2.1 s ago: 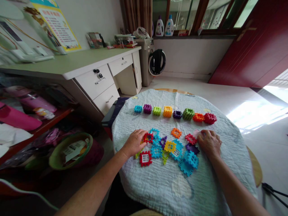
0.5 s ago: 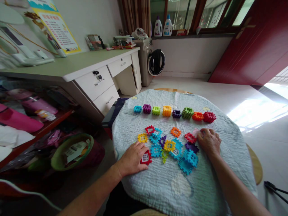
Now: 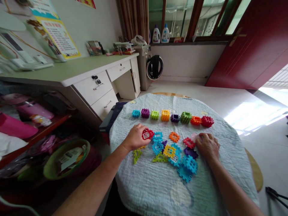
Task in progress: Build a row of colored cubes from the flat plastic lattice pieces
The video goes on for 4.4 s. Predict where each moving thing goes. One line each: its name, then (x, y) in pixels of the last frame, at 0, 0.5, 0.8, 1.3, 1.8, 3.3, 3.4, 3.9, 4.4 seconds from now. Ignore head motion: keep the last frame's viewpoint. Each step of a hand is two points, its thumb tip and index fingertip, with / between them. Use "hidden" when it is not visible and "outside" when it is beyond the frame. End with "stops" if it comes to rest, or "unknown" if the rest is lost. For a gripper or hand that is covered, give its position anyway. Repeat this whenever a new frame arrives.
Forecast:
red square piece with white lattice: (146, 135) (150, 132) (150, 132) (149, 130) (147, 132) (210, 118) stops
left hand: (149, 139)/(148, 131) (150, 138)/(148, 132) (149, 136)/(149, 130) (140, 127)/(140, 121) (136, 127)/(136, 124) stops
right hand: (198, 137)/(199, 135) (198, 137)/(199, 136) (198, 139)/(199, 136) (171, 133)/(169, 129) (149, 137)/(147, 130) (212, 123)/(207, 115) (211, 123)/(206, 116) (206, 119)/(204, 112) (172, 139)/(174, 135)

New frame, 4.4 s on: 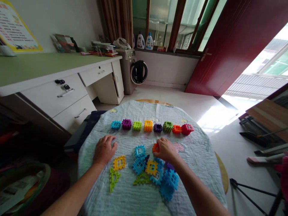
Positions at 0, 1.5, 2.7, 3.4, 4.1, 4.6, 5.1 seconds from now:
orange square frame piece: (156, 148) (177, 127) stops
yellow square window piece: (119, 163) (119, 163) (119, 163) (119, 163) (119, 163) (119, 163) (119, 169)
left hand: (115, 142)/(115, 139) (114, 143)/(115, 139) (114, 142)/(115, 139) (114, 143)/(115, 139) (114, 143)/(116, 139) (123, 163)/(124, 157) (153, 175)/(156, 170)
right hand: (155, 153)/(157, 147) (180, 132)/(179, 122) (184, 157)/(184, 151) (184, 157)/(185, 151) (183, 157)/(183, 151) stops

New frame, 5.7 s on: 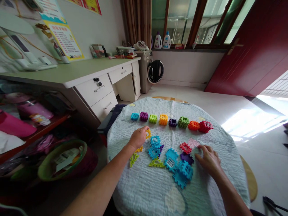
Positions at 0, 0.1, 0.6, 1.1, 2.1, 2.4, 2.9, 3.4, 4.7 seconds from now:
yellow square window piece: (139, 149) (139, 149) (138, 147) (140, 139) (145, 133) (147, 133) (150, 125) (166, 114) hidden
yellow square window piece: (148, 133) (147, 134) (146, 134) (146, 134) (147, 134) (148, 136) (150, 128) (165, 116) hidden
left hand: (145, 133)/(149, 130) (145, 133)/(149, 129) (139, 155)/(140, 142) (139, 141)/(140, 143) (143, 138)/(145, 130) (146, 138)/(148, 133) (147, 133)/(148, 127) (162, 120)/(166, 114) (154, 150)/(157, 142)

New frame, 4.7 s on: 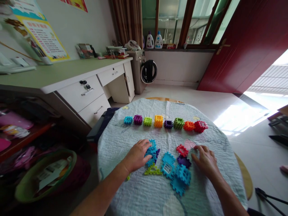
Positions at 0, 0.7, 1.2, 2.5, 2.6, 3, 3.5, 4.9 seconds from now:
lime green triangle piece: (153, 170) (140, 153) hidden (142, 169) stops
blue square piece with white lattice: (152, 143) (152, 143) (152, 143) (152, 143) (152, 143) (151, 146) (140, 150) (139, 147)
blue square frame piece: (151, 157) (140, 148) (139, 150) (144, 160) (141, 151) (144, 144) (147, 137) (128, 119)
left hand: (150, 156)/(153, 147) (137, 150)/(143, 149) (138, 158)/(139, 143) (143, 168)/(146, 154) (142, 158)/(144, 145) (150, 153)/(151, 142) (146, 134)/(147, 134) (141, 152)/(140, 143)

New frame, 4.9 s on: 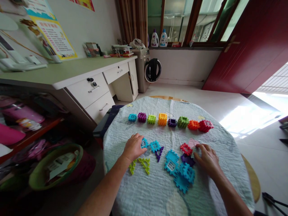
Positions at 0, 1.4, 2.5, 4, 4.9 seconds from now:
blue square piece with white lattice: (143, 143) (133, 115) stops
blue piece with white arched lattice: (171, 166) (171, 166) (171, 166) (172, 166) (151, 144)
left hand: (144, 148)/(144, 140) (131, 119)/(134, 113) (131, 120)/(136, 113) (171, 178)/(178, 165) (156, 154)/(153, 139)
right hand: (196, 152)/(196, 146) (196, 143)/(193, 144) (194, 140)/(194, 138) (193, 140)/(192, 139) (194, 141)/(192, 139)

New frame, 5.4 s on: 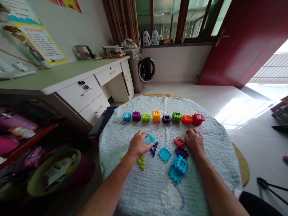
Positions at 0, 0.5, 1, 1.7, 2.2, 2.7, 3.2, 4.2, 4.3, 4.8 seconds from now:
small blue square piece: (150, 140) (151, 142) (146, 139) (128, 115) (128, 116) (128, 116) hidden hidden hidden hidden
blue piece with white arched lattice: (148, 140) (150, 141) (144, 137) (126, 113) stops
blue square window piece: (181, 164) (181, 164) (181, 164) (181, 164) (181, 164) (181, 164) (181, 164) (156, 148) (155, 148) (144, 141)
solid blue square piece: (176, 174) (176, 174) (176, 174) (176, 174) (176, 174) (176, 174) (176, 174) (161, 146) (159, 147) (156, 147)
solid blue square piece: (165, 155) (165, 155) (165, 155) (165, 155) (165, 155) (165, 155) (165, 155) (155, 137) stops
left hand: (152, 144)/(149, 136) (152, 146)/(149, 139) (147, 142)/(145, 135) (125, 117)/(128, 111) (126, 121)/(129, 111) (124, 119)/(129, 114) (132, 121)/(134, 106) (154, 152)/(163, 149) (152, 152)/(160, 149) (138, 144)/(144, 140)

